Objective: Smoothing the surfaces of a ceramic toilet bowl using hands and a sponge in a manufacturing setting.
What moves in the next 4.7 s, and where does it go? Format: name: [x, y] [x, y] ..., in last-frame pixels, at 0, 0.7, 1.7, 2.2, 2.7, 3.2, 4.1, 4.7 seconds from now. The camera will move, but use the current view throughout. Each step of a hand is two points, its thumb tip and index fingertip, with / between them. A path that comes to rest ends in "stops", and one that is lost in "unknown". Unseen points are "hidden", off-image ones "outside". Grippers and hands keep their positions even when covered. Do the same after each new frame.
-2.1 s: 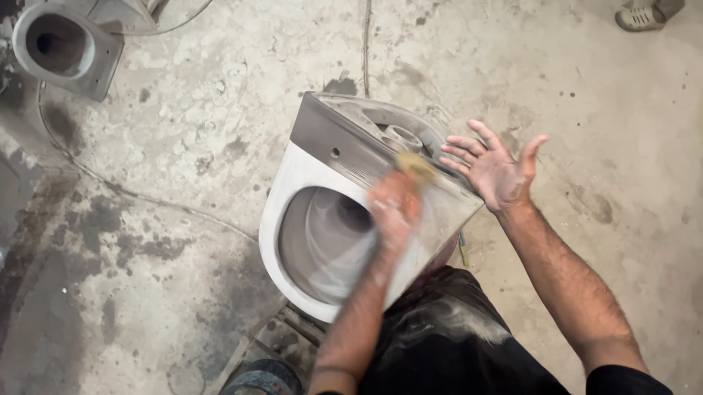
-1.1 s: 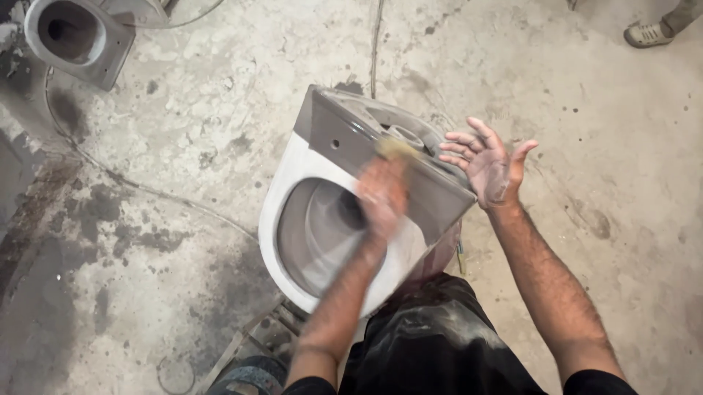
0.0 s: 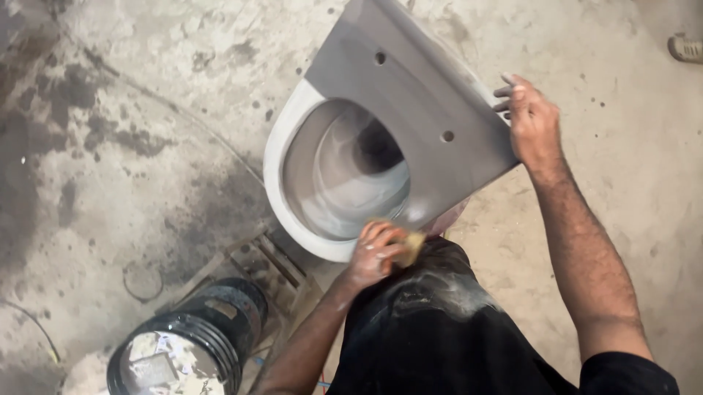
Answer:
grey ceramic toilet bowl: [379, 137] [381, 143] [395, 128] [397, 124] [395, 120] [379, 146] [380, 139] [374, 133]
yellow sponge: [408, 247] [298, 133] [333, 254] [175, 348] [175, 356] [96, 354] [297, 153] [285, 238]
left hand: [387, 251]/[403, 247] [281, 140]/[284, 114] [317, 254]/[323, 250] [188, 350]/[156, 349] [181, 346]/[165, 352] [99, 345]/[82, 345] [290, 164]/[298, 156] [281, 246]/[278, 233]
right hand: [517, 86]/[506, 75] [495, 103]/[500, 100] [498, 102]/[507, 96] [502, 86]/[517, 82] [488, 76]/[510, 71] [466, 101]/[489, 88] [470, 96]/[485, 87] [471, 90]/[485, 82]

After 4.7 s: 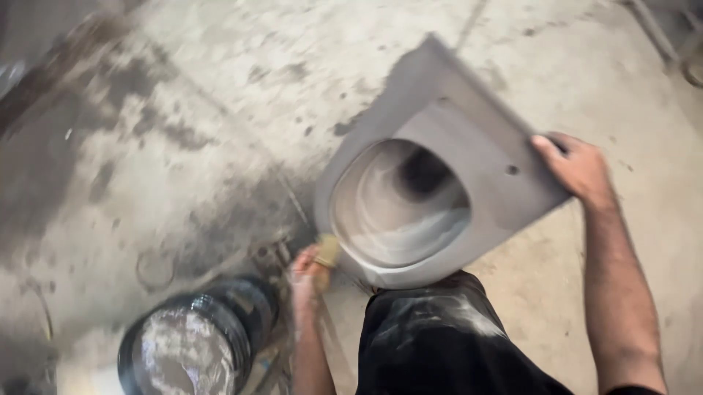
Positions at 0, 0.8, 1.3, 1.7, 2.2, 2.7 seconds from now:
grey ceramic toilet bowl: [434, 170] [456, 182] [453, 166] [450, 160] [449, 176] [455, 176]
yellow sponge: [325, 258] [546, 160] [468, 255] [320, 262] [387, 186] [367, 158]
left hand: [320, 265]/[319, 252] [524, 183]/[535, 162] [461, 269]/[478, 265] [328, 272]/[332, 264] [390, 208]/[377, 181] [357, 189]/[368, 170]
right hand: [538, 144]/[548, 139] outside/[599, 105] [622, 131]/[572, 101] [536, 129]/[552, 112] [528, 130]/[548, 123] [533, 141]/[552, 129]

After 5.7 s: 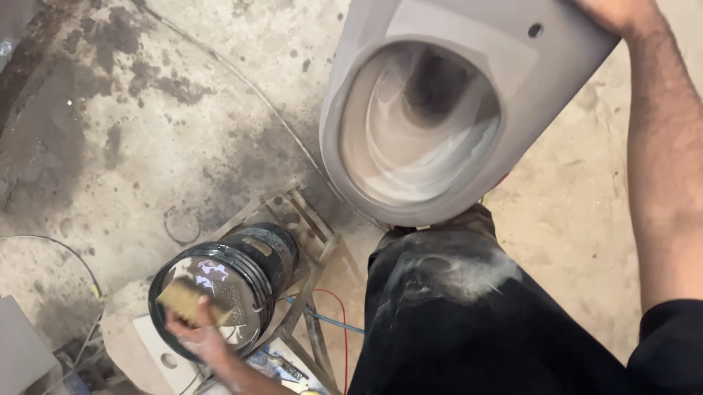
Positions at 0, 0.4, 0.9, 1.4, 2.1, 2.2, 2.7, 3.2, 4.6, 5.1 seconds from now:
grey ceramic toilet bowl: hidden [435, 71] [428, 72] [428, 72] [440, 63] [439, 59] [422, 68] [424, 87] [415, 92] [430, 93]
yellow sponge: [189, 302] [219, 326] [180, 324] [368, 64] [343, 95] [333, 128] [399, 192] [344, 174] [389, 85] [490, 123]
left hand: [213, 298]/[184, 304] [220, 310]/[213, 322] [181, 319]/[168, 325] [376, 103]/[377, 74] [350, 123]/[341, 97] [348, 149]/[334, 126] [400, 182]/[401, 191] [321, 184]/[334, 152] [382, 87]/[377, 67] [486, 135]/[490, 119]

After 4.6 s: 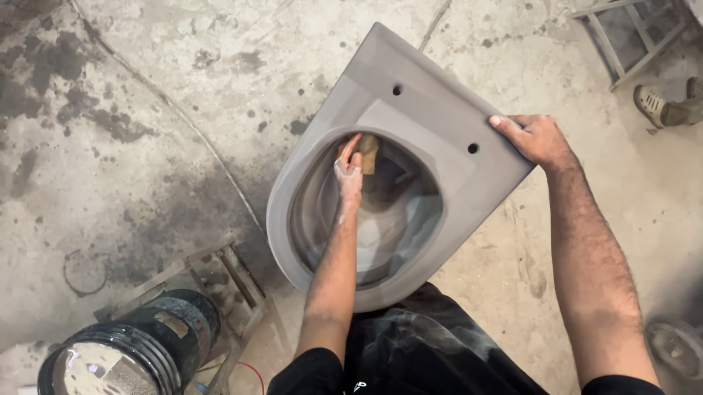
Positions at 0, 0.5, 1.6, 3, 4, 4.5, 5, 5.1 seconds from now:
grey ceramic toilet bowl: [393, 170] [403, 170] [443, 158] [414, 156] [404, 143] [386, 138] [388, 141] [393, 132]
yellow sponge: [367, 154] [447, 204] [425, 238] hidden [164, 351] [123, 377] [337, 164] [372, 137]
left hand: [360, 154]/[359, 135] [443, 213]/[447, 200] [407, 248]/[416, 232] [356, 276]/[357, 275] [168, 338]/[147, 356] [152, 364]/[139, 374] [319, 172]/[316, 151] [358, 151]/[365, 131]
right hand: [491, 120]/[501, 123] [514, 117]/[523, 125] [563, 101]/[567, 116] [530, 94]/[541, 115] [490, 109]/[506, 116] [470, 125]/[498, 108] [464, 143]/[486, 123] [468, 141]/[487, 121]

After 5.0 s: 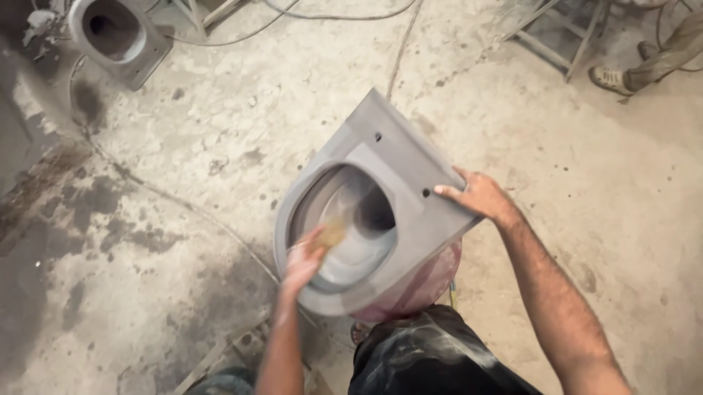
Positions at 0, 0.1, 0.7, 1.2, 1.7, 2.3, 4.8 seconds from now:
yellow sponge: [331, 234] [359, 201] [320, 237] [384, 266] [350, 244] hidden hidden
left hand: [315, 245]/[309, 226] [349, 216]/[351, 197] [326, 245]/[323, 234] [386, 262]/[380, 261] [336, 246]/[338, 237] [362, 206]/[364, 194] unknown
right hand: [438, 191]/[456, 166] [441, 188]/[456, 164] [449, 194]/[459, 168] [449, 187]/[459, 171] [455, 187]/[462, 173] [452, 187]/[457, 175] [436, 149]/[460, 167]

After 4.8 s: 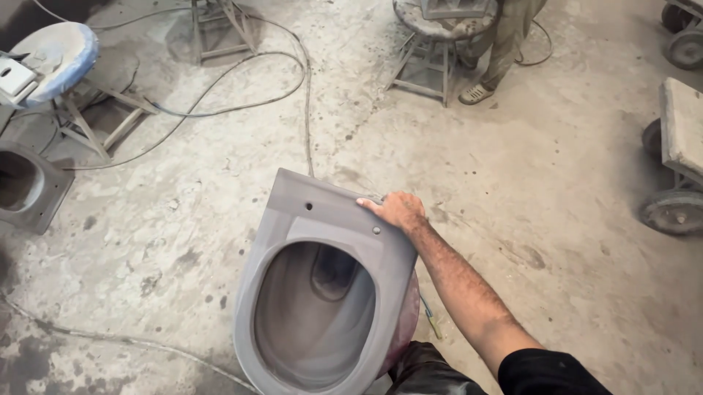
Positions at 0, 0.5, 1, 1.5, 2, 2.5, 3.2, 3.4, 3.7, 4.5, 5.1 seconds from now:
grey ceramic toilet bowl: [326, 274] [327, 271] [321, 265] [322, 255] [332, 255] [333, 252] [338, 253] [338, 255] [337, 257] [328, 259] [315, 249]
yellow sponge: hidden [310, 297] [327, 259] [295, 299] [329, 241] [352, 258] [349, 246] [382, 262] [341, 254] [319, 298] hidden
right hand: [360, 202]/[389, 209] [351, 190]/[385, 191] [346, 186]/[379, 191] [356, 180]/[385, 183] [360, 176]/[390, 179] [360, 174]/[389, 177] [362, 175]/[391, 179] [364, 176]/[391, 179] [365, 178]/[394, 179] [359, 180]/[389, 178] [343, 171]/[373, 167]

